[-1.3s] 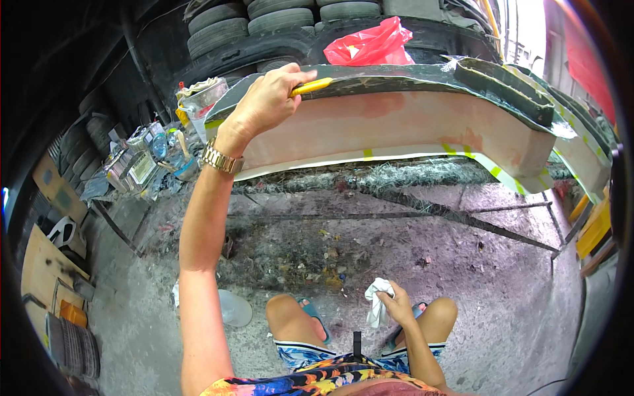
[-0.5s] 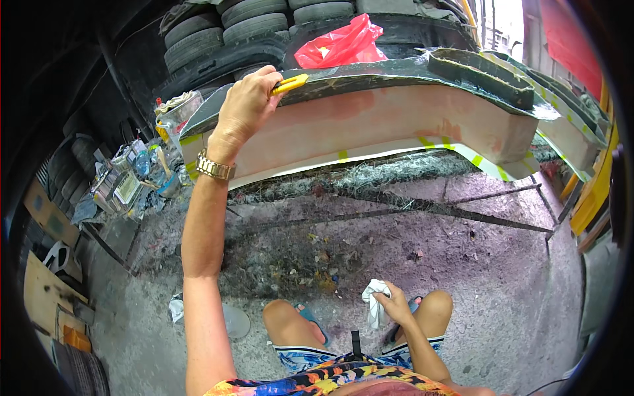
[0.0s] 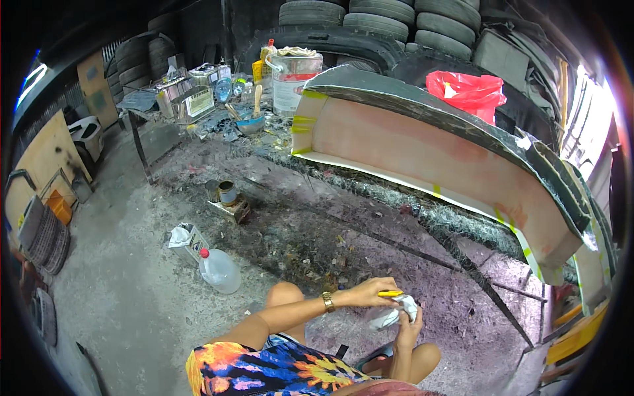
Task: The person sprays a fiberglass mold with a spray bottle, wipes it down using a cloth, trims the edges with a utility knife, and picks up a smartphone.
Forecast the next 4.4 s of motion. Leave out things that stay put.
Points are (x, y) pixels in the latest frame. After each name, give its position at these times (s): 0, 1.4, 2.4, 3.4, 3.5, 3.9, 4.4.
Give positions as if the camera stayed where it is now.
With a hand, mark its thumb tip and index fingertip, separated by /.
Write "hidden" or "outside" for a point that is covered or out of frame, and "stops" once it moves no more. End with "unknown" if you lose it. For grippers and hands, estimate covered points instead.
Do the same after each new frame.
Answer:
yellow utility knife: (390, 294) (380, 298) (366, 291) (344, 270) (346, 269) (351, 274) (357, 274)
white cloth: (400, 310) (384, 301) (369, 301) (344, 284) (344, 282) (350, 287) (354, 288)
left hand: (396, 307)/(400, 296) (371, 298)/(377, 291) (360, 294)/(363, 288) (345, 280)/(346, 273) (345, 281)/(345, 274) (350, 283)/(351, 278) (354, 284)/(358, 280)
right hand: (400, 312)/(406, 303) (409, 133)/(403, 93) (432, 380)/(428, 382) (430, 347)/(429, 343) (428, 346)/(429, 342) (429, 346)/(428, 342) (578, 280)/(591, 262)

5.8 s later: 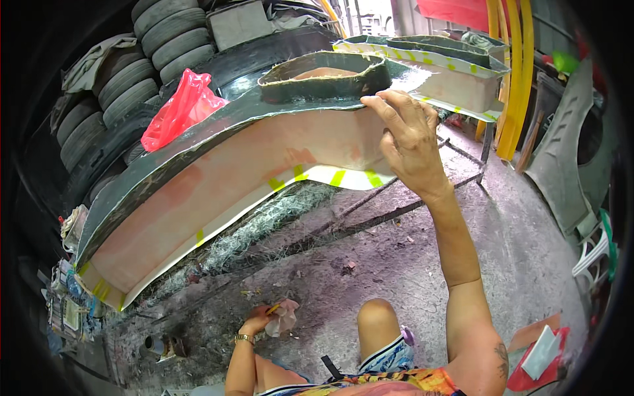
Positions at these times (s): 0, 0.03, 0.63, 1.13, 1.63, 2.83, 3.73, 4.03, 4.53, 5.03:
yellow utility knife: (272, 309) (273, 309) (275, 309) (308, 270) (316, 94) (320, 96) (319, 95) (320, 96) (318, 95) (244, 68)
white cloth: (282, 318) (282, 318) (284, 317) (336, 274) (368, 121) (360, 125) (340, 142) (411, 163) (376, 131) (424, 217)
left hand: (277, 316)/(275, 312) (277, 316)/(275, 312) (279, 315)/(276, 311) (330, 279)/(326, 269) (339, 101)/(327, 107) (343, 103)/(332, 106) (342, 102)/(331, 108) (344, 102)/(330, 109) (340, 102)/(329, 108) (254, 81)/(250, 80)
right hand: (394, 135)/(370, 100) (394, 135)/(370, 100) (398, 134)/(372, 97) (340, 262)/(337, 241) (370, 126)/(376, 115) (372, 141)/(362, 124) (355, 144)/(351, 141) (406, 132)/(401, 122) (382, 127)/(379, 118) (430, 169)/(433, 149)

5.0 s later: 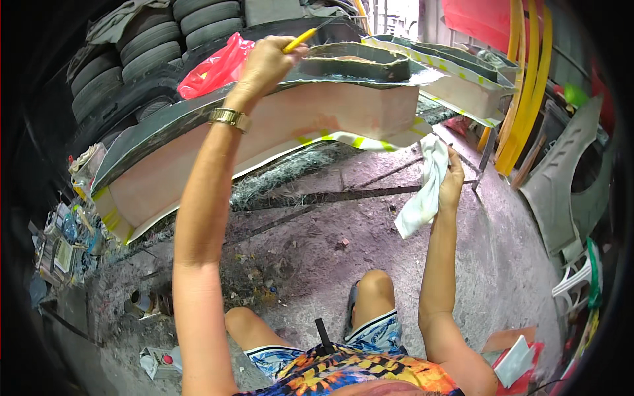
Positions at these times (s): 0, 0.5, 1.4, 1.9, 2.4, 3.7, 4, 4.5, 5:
yellow utility knife: (299, 41) (261, 73) (261, 72) (106, 111) (204, 290) (270, 290) (271, 289) (267, 291) (274, 288)
white cloth: (424, 186) (258, 119) (302, 98) (229, 162) (183, 156) (235, 134) (215, 136) (252, 134) (214, 138)
left hand: (307, 53)/(301, 52) (264, 89)/(252, 87) (257, 88)/(250, 83) (112, 116)/(114, 117) (217, 293)/(226, 294) (276, 296)/(274, 293) (277, 297)/(275, 294) (274, 299)/(271, 294) (280, 295)/(279, 293)
right hand: (433, 147)/(437, 132) (279, 124)/(265, 112) (299, 109)/(299, 107) (232, 148)/(226, 140) (204, 164)/(196, 160) (235, 116)/(235, 111) (227, 121)/(229, 116) (238, 112)/(238, 109) (227, 119)/(226, 113)

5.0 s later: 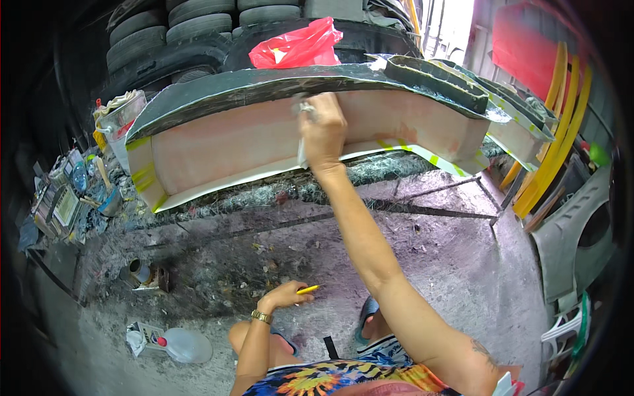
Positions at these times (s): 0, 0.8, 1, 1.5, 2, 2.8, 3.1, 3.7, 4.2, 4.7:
yellow utility knife: (307, 290) (304, 293) (299, 290) (288, 258) (347, 256) (435, 238) (447, 257) (447, 246) (494, 298) (415, 394)
white cloth: (302, 122) (290, 123) (337, 122) (376, 250) (383, 263) (436, 260) (441, 272) (439, 260) (483, 322) outside
left hand: (314, 299)/(310, 296) (308, 300)/(303, 294) (303, 297)/(298, 291) (303, 263)/(298, 268) (367, 263)/(366, 254) (441, 252)/(444, 240) (446, 264)/(451, 258) (447, 257)/(444, 253) (489, 313)/(491, 308) outside/(416, 392)
right hand: (322, 106)/(323, 100) (312, 105)/(314, 102) (335, 97)/(337, 96) (378, 254)/(383, 237) (380, 300)/(409, 272) (476, 327)/(479, 316) (451, 332)/(450, 330) (452, 366)/(448, 365) unknown

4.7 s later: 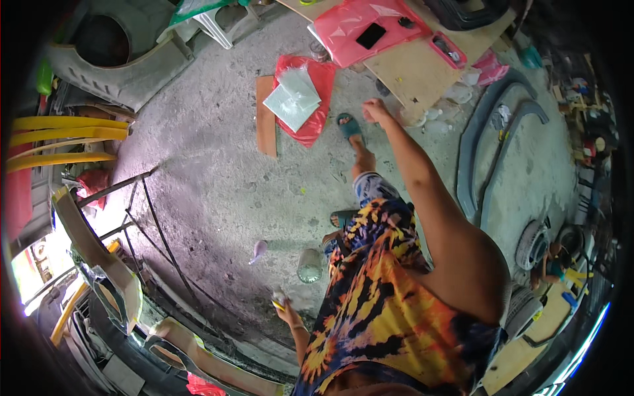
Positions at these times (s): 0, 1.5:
yellow utility knife: (278, 306) (305, 272)
white cloth: (285, 300) (314, 250)
black smartphone: (371, 36) outside
left hand: (285, 297)/(279, 295) (314, 264)/(308, 265)
right hand: (362, 103)/(363, 105) outside/(286, 16)

